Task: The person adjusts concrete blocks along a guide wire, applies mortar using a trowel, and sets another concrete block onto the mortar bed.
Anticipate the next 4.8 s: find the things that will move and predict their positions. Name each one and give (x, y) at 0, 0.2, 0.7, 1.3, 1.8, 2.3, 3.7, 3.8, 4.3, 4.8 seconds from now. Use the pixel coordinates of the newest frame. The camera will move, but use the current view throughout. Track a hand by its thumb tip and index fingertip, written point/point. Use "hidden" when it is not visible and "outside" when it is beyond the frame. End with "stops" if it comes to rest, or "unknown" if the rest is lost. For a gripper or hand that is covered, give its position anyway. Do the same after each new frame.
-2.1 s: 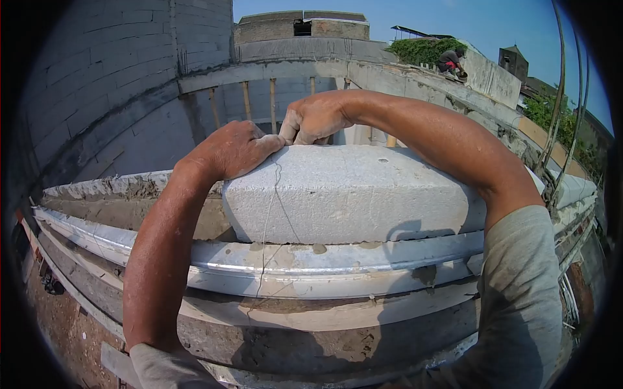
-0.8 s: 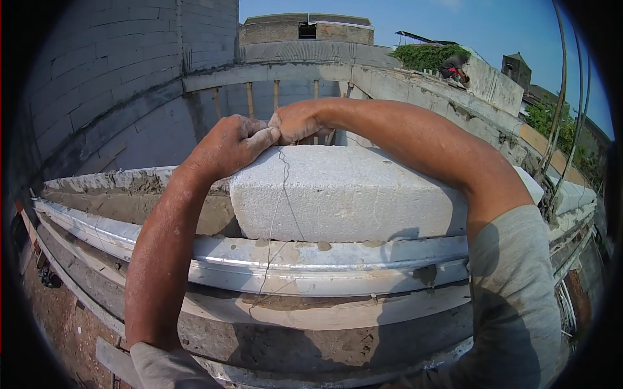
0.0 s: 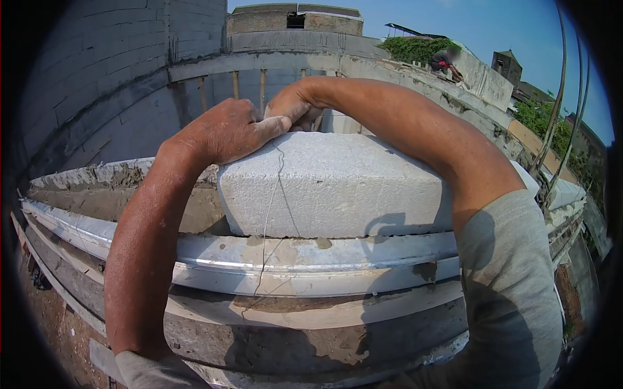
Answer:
thin metal tie wire: (278, 176) (276, 176) (274, 178) (270, 178) (269, 177) (264, 179) (255, 180) stops
left hand: (291, 123)/(245, 145) (283, 127)/(245, 136) (281, 127)/(255, 138) (284, 128)/(255, 139) (281, 120)/(255, 141) (290, 116)/(240, 147) (270, 120)/(234, 134) (271, 118)/(234, 132) (276, 108)/(239, 139) (262, 105)/(231, 133)
right hand: (261, 137)/(272, 147) (271, 141)/(281, 146) (284, 142)/(285, 145) (285, 142)/(278, 142) (284, 142)/(274, 143) (286, 136)/(271, 134) (278, 147)/(284, 146) (278, 145)/(284, 143) (272, 146)/(270, 154) (270, 148)/(278, 156)

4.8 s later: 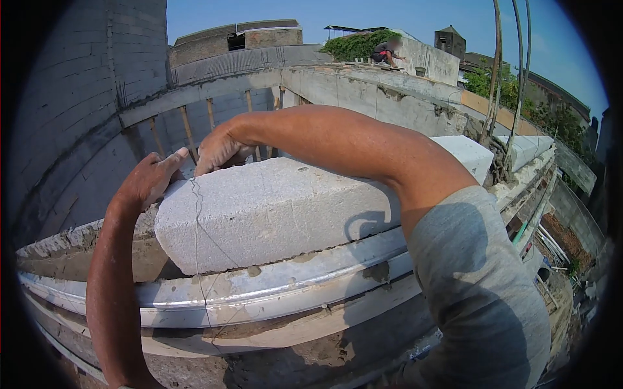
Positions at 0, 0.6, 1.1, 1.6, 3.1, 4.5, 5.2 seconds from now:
thin metal tie wire: hidden hidden hidden hidden (525, 183) (449, 168) (440, 168)
left hand: (186, 151)/(168, 181) (200, 156)/(175, 189) (199, 158)/(181, 192) (346, 132)/(288, 154) (430, 148)/(390, 147) (437, 121)/(431, 133) (428, 136)/(411, 141)
right hand: (201, 189)/(211, 194) (222, 183)/(218, 192) (241, 159)/(225, 159) (469, 135)/(459, 125) (538, 90)/(539, 81) (426, 98)/(418, 85) (416, 110)/(415, 110)

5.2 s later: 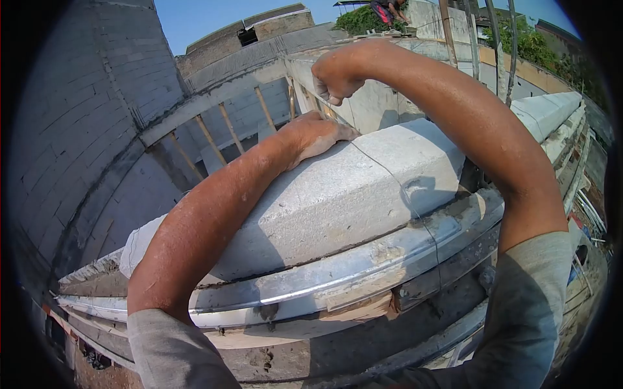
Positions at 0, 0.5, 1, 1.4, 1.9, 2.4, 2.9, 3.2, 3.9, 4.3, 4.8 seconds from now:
thin metal tie wire: (389, 172) (396, 173) (407, 161) (402, 141) (400, 142) (393, 139) (397, 140) (398, 139) (398, 160) (377, 178) (355, 175)
left hand: (354, 135)/(342, 144) (345, 135)/(323, 140) (333, 137)/(322, 134) (353, 126)/(343, 123) (344, 143)/(336, 139) (344, 140)/(337, 138) unknown
right hand: (343, 100)/(345, 99) (353, 134)/(357, 129) (345, 140)/(353, 136) (368, 125)/(364, 117) (367, 120)/(363, 111) (373, 115)/(365, 113) (374, 117)/(365, 118) (379, 120)/(368, 123) (347, 144)/(340, 145) (332, 146)/(327, 150) (336, 154)/(339, 152)

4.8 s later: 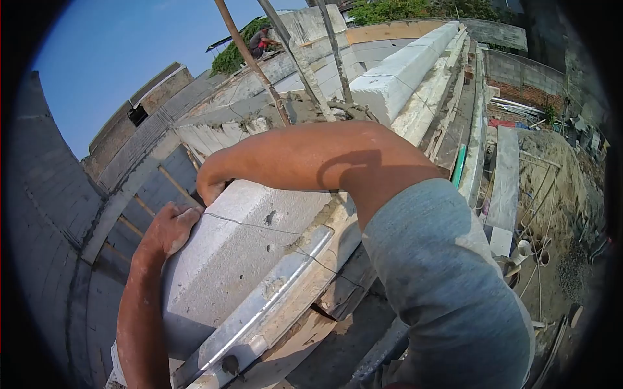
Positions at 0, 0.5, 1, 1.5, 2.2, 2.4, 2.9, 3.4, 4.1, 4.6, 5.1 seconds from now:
thin metal tie wire: (243, 224) (230, 225) (220, 220) (216, 223) (222, 217) (227, 219) (217, 213) (215, 216) (229, 223) (244, 223) (250, 218)
left hand: (195, 215)/(196, 216) (198, 218)/(196, 213) (192, 205)/(202, 214) (187, 212)/(185, 194) (196, 190)/(198, 200) (216, 202)/(222, 209) (181, 193)/(186, 187) (190, 190)/(192, 194) (198, 194)/(194, 206) (202, 207)/(200, 215) (205, 212)/(206, 215)
right hand: (222, 212)/(226, 208) (219, 208)/(222, 203) (211, 176)/(206, 174) (210, 175)/(207, 165) (209, 162)/(208, 156) (207, 158)/(207, 149) (195, 140)/(196, 134) (196, 142)/(194, 128) (207, 184)/(215, 185) (210, 200)/(215, 199) (214, 205)/(219, 208)

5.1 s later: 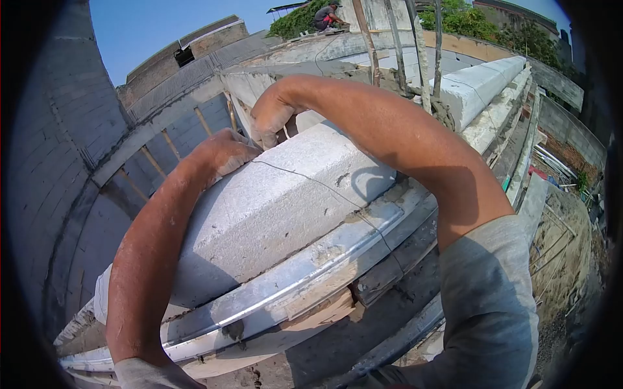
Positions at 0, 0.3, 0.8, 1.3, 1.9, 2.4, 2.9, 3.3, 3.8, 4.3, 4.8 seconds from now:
thin metal tie wire: (304, 176) (311, 174) (298, 176) (289, 176) (291, 178) (294, 176) (299, 176) (298, 178) (296, 179) (306, 180) (315, 174)
left hand: (258, 155)/(255, 160) (257, 158)/(247, 157) (258, 156)/(254, 163) (255, 157)/(260, 158) (253, 150)/(236, 164) (253, 149)/(224, 157) (258, 153)/(230, 164) (246, 152)/(227, 178) (256, 157)/(233, 175) (267, 163)/(229, 178) (266, 151)/(224, 164)
right hand: (269, 151)/(272, 156) (262, 150)/(267, 149) (259, 151)/(267, 148) (271, 159)/(275, 155) (269, 159)/(268, 151) (278, 160)/(276, 161) (275, 148)/(273, 155) (276, 143)/(274, 148) (264, 151)/(258, 158) (266, 153)/(262, 162) (269, 150)/(272, 148)

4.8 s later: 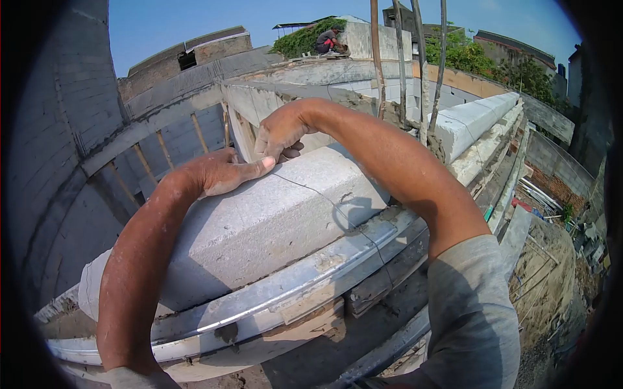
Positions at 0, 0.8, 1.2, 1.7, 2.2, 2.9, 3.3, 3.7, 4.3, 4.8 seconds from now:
thin metal tie wire: (317, 192) (326, 173) (325, 169) (330, 170) (330, 170) (327, 188) (330, 189) (326, 187) (331, 179) (305, 179)
left hand: (279, 164)/(231, 172) (275, 177)/(255, 167) (283, 181)/(258, 165) (291, 180)/(263, 171) (290, 172)/(264, 179) (292, 159)/(258, 172) (296, 161)/(267, 172) (281, 157)/(266, 160) (270, 160)/(257, 154) (270, 163)/(261, 159)
right hand: (277, 165)/(280, 163) (281, 156)/(277, 156) (302, 162)/(300, 161) (295, 162)/(298, 157) (286, 162)/(293, 153) (277, 163)/(288, 159) (289, 150)/(291, 144) (272, 140)/(283, 124) (271, 132)/(282, 115) (275, 157)/(273, 155)

